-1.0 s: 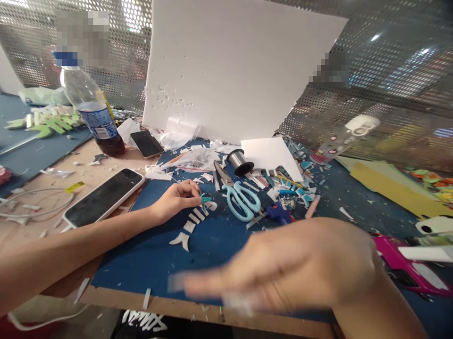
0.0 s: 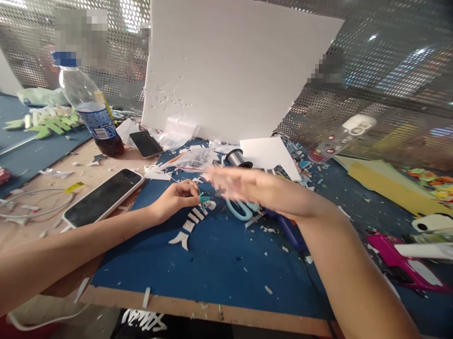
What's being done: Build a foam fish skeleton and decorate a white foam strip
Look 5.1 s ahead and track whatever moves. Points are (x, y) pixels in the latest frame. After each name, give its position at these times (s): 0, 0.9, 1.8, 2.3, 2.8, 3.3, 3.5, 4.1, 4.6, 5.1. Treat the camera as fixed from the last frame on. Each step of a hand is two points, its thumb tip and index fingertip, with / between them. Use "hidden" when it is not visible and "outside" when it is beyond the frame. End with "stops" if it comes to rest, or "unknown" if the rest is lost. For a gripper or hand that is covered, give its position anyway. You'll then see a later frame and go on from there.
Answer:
blue and white foam fish skeleton: (193, 218) (194, 219) (193, 217) (193, 214) (196, 211) stops
left hand: (204, 201)/(196, 204) (206, 202)/(199, 204) (205, 203)/(200, 205) (205, 203)/(199, 205) (204, 203)/(199, 184) (203, 198)/(195, 189) (206, 205)/(201, 197) (206, 203)/(199, 205) stops
right hand: (220, 188)/(203, 181) (217, 163)/(214, 181) (204, 184)/(210, 202) (204, 185)/(210, 200) (208, 181)/(214, 196) (207, 181)/(213, 195) (206, 183)/(211, 198) stops

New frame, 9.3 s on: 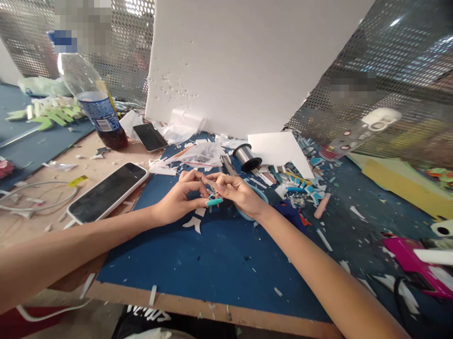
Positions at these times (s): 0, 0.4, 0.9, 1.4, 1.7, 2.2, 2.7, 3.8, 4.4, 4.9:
left hand: (215, 201)/(206, 203) (215, 200)/(207, 203) (215, 200)/(207, 203) (214, 201)/(207, 202) (214, 200)/(206, 202) (214, 201)/(207, 203) (215, 201)/(207, 203) (213, 197)/(210, 192) (209, 189)/(206, 195) (213, 198)/(206, 198)
right hand: (214, 185)/(219, 197) (213, 186)/(219, 197) (213, 185)/(218, 198) (214, 186)/(218, 198) (214, 186)/(218, 198) (213, 186)/(219, 197) (213, 185)/(219, 198) (207, 185)/(211, 196) (232, 163)/(224, 185) (235, 161)/(230, 183)

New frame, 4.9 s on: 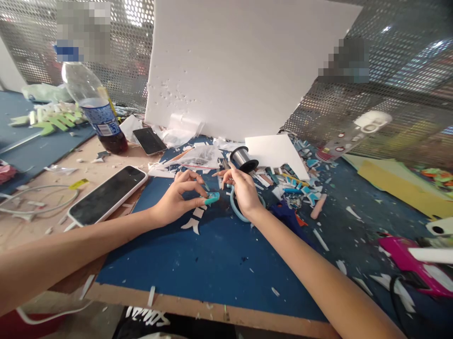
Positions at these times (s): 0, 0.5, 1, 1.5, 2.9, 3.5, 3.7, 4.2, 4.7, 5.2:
blue and white foam fish skeleton: (200, 209) (200, 208) (198, 210) (199, 212) (230, 197) (227, 200) (226, 198) (222, 203) (214, 201) (210, 212)
left hand: (210, 199)/(204, 200) (207, 189)/(204, 197) (195, 178)/(195, 193) (188, 180)/(199, 173) (211, 209)/(211, 182) (195, 180)/(198, 172) (205, 196)/(203, 177) (189, 182)/(211, 178) (208, 204)/(200, 186) (208, 214)/(204, 194)
right hand: (231, 163)/(227, 184) (230, 165)/(225, 185) (203, 197)/(197, 190) (205, 188)/(205, 188) (233, 158)/(227, 169) (228, 170)/(215, 173) (227, 167)/(213, 170) (223, 171)/(211, 167) (214, 174)/(219, 175) (206, 188)/(205, 187)

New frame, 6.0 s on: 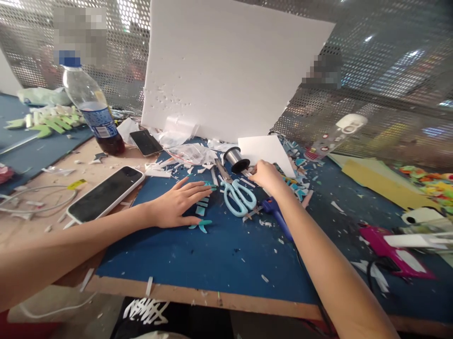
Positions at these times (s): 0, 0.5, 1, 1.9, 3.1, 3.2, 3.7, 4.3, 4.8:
blue and white foam fish skeleton: (202, 207) (202, 207) (202, 207) (202, 207) (202, 207) (202, 207) (199, 207) (201, 199) (201, 198)
white marker with blue end: (247, 175) (249, 176) (216, 195) (221, 198) (333, 193) (275, 191) (218, 196) (222, 193) (226, 191)
left hand: (202, 222)/(216, 193) (202, 211)/(211, 187) (194, 190)/(199, 188) (194, 200)/(189, 205) (186, 182)/(183, 194) (188, 179)/(183, 191) (189, 184)/(188, 183) (193, 192)/(193, 185) (192, 191)/(188, 194)
right hand: (253, 176)/(254, 171) (258, 183)/(257, 182) (207, 189)/(213, 180) (210, 182)/(200, 200) (318, 169)/(300, 172) (255, 184)/(249, 182) (214, 208)/(211, 204) (214, 196)/(215, 200) (214, 195)/(218, 197)

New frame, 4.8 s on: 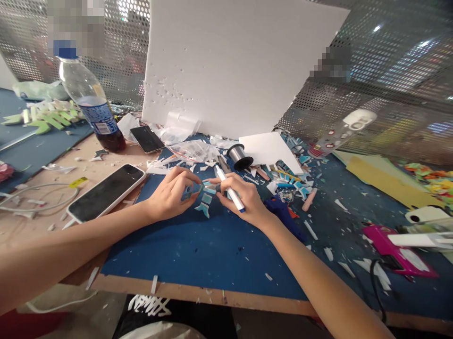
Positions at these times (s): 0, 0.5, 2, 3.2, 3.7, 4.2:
blue and white foam fish skeleton: (206, 198) (204, 196) (206, 195) (205, 194) (209, 192) (210, 188)
left hand: (195, 190)/(192, 193) (198, 190)/(191, 195) (199, 192)/(190, 194) (199, 193)/(191, 197) (198, 191)/(192, 195) (205, 199)/(191, 190)

